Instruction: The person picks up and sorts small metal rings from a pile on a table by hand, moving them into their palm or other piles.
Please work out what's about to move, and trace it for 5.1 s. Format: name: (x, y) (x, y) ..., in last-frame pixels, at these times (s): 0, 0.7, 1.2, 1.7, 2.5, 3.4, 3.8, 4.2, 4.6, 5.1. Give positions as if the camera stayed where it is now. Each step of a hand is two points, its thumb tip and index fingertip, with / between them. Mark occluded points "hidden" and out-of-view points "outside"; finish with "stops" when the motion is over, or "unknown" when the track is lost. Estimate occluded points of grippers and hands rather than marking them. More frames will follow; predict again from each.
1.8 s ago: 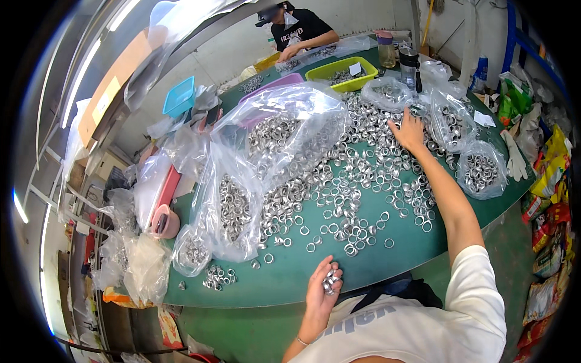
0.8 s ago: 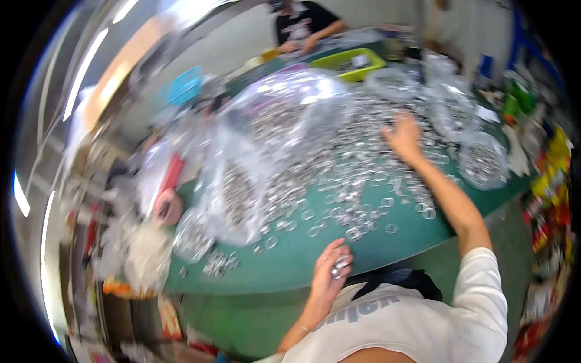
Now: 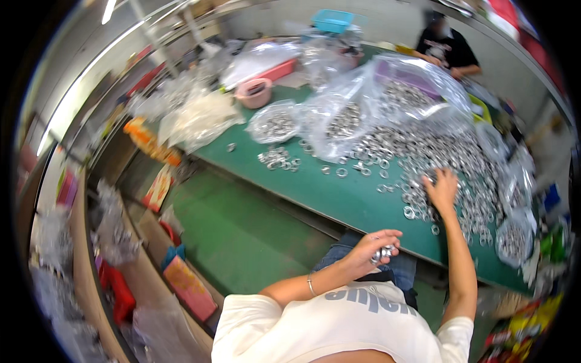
handful of silver metal rings: (383, 254) (393, 253) (374, 212) (385, 233) (386, 229) (382, 229) (384, 229) (382, 231) (379, 226) (378, 225)
left hand: (395, 239)/(400, 234) (406, 240)/(409, 237) (383, 196)/(385, 192) (396, 217)/(400, 217) (390, 208)/(399, 214) (387, 211)/(396, 214) (387, 209)/(398, 215) (386, 209)/(397, 216) (383, 207)/(393, 212) (381, 206)/(392, 211)
right hand: (426, 179)/(437, 171) (415, 237)/(418, 220) (467, 224)/(468, 218) (434, 204)/(435, 201) (424, 203)/(426, 200) (414, 202)/(417, 198) (411, 204)/(412, 193) (412, 199)/(413, 193) (436, 229)/(434, 224) (452, 229)/(447, 223)

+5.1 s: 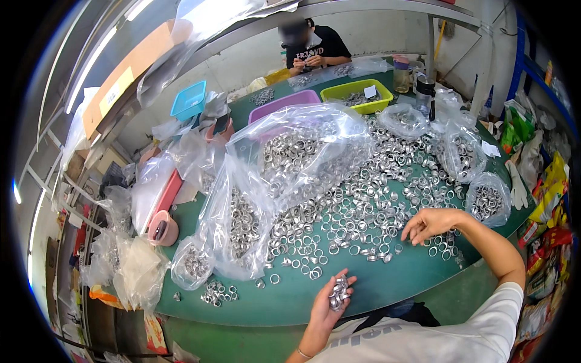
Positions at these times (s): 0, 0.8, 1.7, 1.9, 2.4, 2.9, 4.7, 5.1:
handful of silver metal rings: (340, 293) (336, 290) (330, 299) (329, 299) (325, 303) (331, 298) (339, 303) (349, 297)
left hand: (330, 277)/(345, 270) (329, 275)/(343, 269) (322, 287)/(334, 282) (321, 286)/(333, 283) (311, 289)/(326, 284) (318, 285)/(332, 277) (323, 283)/(342, 283) (344, 279)/(354, 271)
right hand: (414, 246)/(406, 242) (430, 208)/(425, 204) (455, 95)/(452, 91) (449, 104)/(447, 99) (455, 107)/(452, 106) (466, 106)/(458, 100) (384, 263)/(376, 249) (377, 252)/(374, 243)

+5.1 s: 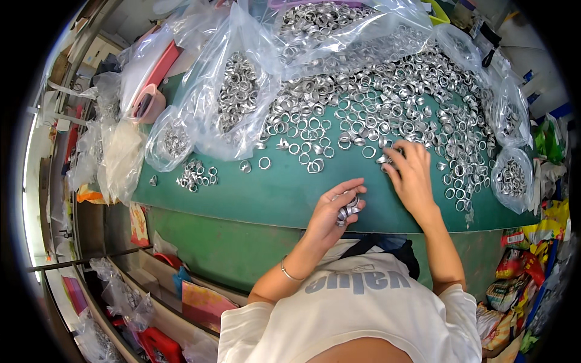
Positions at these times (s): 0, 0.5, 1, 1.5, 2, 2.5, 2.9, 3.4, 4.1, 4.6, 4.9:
handful of silver metal rings: (347, 210) (353, 208) (358, 213) (362, 210) (360, 213) (363, 212) (365, 212) (362, 212) (371, 217) (354, 212) (359, 212)
silver metal ring: hidden hidden hidden hidden (436, 176) (399, 187) hidden hidden hidden hidden hidden
left hand: (347, 185)/(360, 180) (350, 184)/(364, 189) (362, 192)/(371, 188) (358, 190)/(369, 185) (353, 192)/(366, 187) (359, 191)/(373, 186) (354, 189)/(372, 182) (351, 193)/(364, 189) (360, 196)/(377, 194) (343, 193)/(357, 184) (347, 196)/(360, 187)
right hand: (392, 167)/(393, 155) (393, 178)/(396, 172) (389, 187)/(396, 177) (408, 185)/(413, 174) (428, 187)/(437, 178) (401, 196)/(406, 188) (408, 162)/(414, 158) (411, 152)/(417, 152) (411, 152)/(424, 129) (394, 205)/(392, 187) (421, 161)/(424, 152)

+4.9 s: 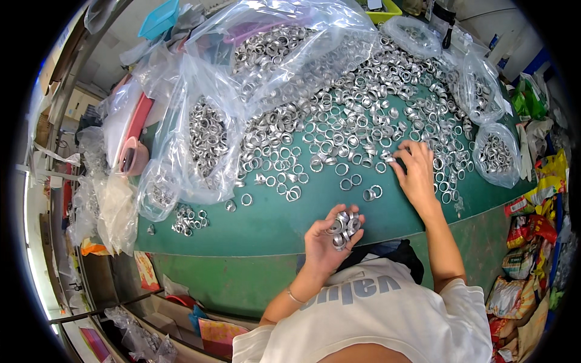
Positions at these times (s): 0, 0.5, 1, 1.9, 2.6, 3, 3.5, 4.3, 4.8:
handful of silver metal rings: (344, 229) (357, 227) (352, 230) (332, 220) (352, 208) (359, 201) (411, 175) hidden hidden
left hand: (329, 216)/(341, 204) (346, 207)/(364, 200) (339, 210)/(358, 207) (312, 206)/(327, 197) (354, 212)/(351, 187) (335, 224)/(344, 220) (350, 208)/(354, 194) (312, 212)/(312, 198) (347, 150)/(342, 125)
right hand: (397, 165)/(398, 155) (378, 208)/(374, 196) (396, 167)/(399, 164) (354, 179)/(340, 168) (358, 181)/(345, 182) (370, 177)/(355, 176) (419, 157)/(407, 152) (317, 38)/(293, 53) (386, 101)/(395, 79)

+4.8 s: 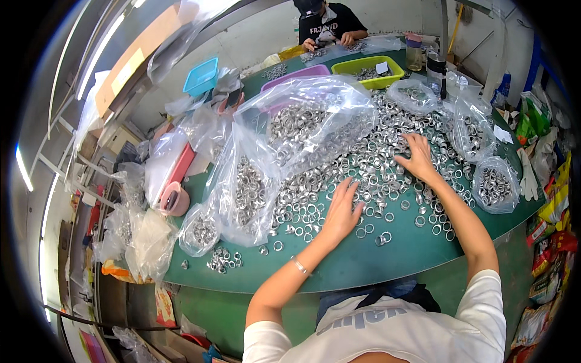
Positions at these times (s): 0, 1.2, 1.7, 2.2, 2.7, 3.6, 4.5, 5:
left hand: (363, 204)/(358, 183) (321, 238)/(320, 219) (326, 253)/(326, 240) (328, 261)/(329, 247) (357, 250)/(357, 232) (366, 256)/(370, 238) (367, 269)/(373, 249) (376, 267)/(367, 242)
right hand: (396, 158)/(402, 138) (410, 213)/(411, 196) (404, 228)/(403, 216) (381, 220)/(383, 215) (383, 242)/(381, 230) (385, 254)/(380, 241) (357, 211)/(357, 202) (370, 240)/(373, 233)

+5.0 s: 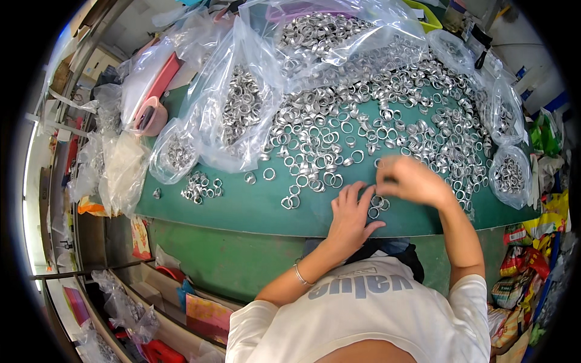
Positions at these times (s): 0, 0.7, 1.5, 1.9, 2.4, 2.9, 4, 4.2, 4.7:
small bunch of silver metal rings: (378, 206) (372, 205) (356, 251) (349, 253) (322, 213) (291, 167) (279, 161) (278, 168) (287, 181)
few silver metal rings: hidden hidden hidden hidden hidden hidden hidden (327, 146) (338, 150)
left hand: (378, 219)/(376, 188) (373, 231)/(369, 202) (353, 238)/(369, 238) (362, 258)/(367, 259) (317, 157)/(318, 151) (291, 143)/(296, 154) (282, 143)/(287, 129) (291, 162)/(290, 155) (287, 158)/(294, 166)
right hand: (380, 187)/(383, 179) (386, 203)/(383, 192) (356, 228)/(348, 220) (347, 184)/(341, 167) (356, 153)/(358, 147) (323, 138)/(314, 132) (326, 155)/(319, 149) (323, 153)/(323, 148) (339, 127)/(328, 135)

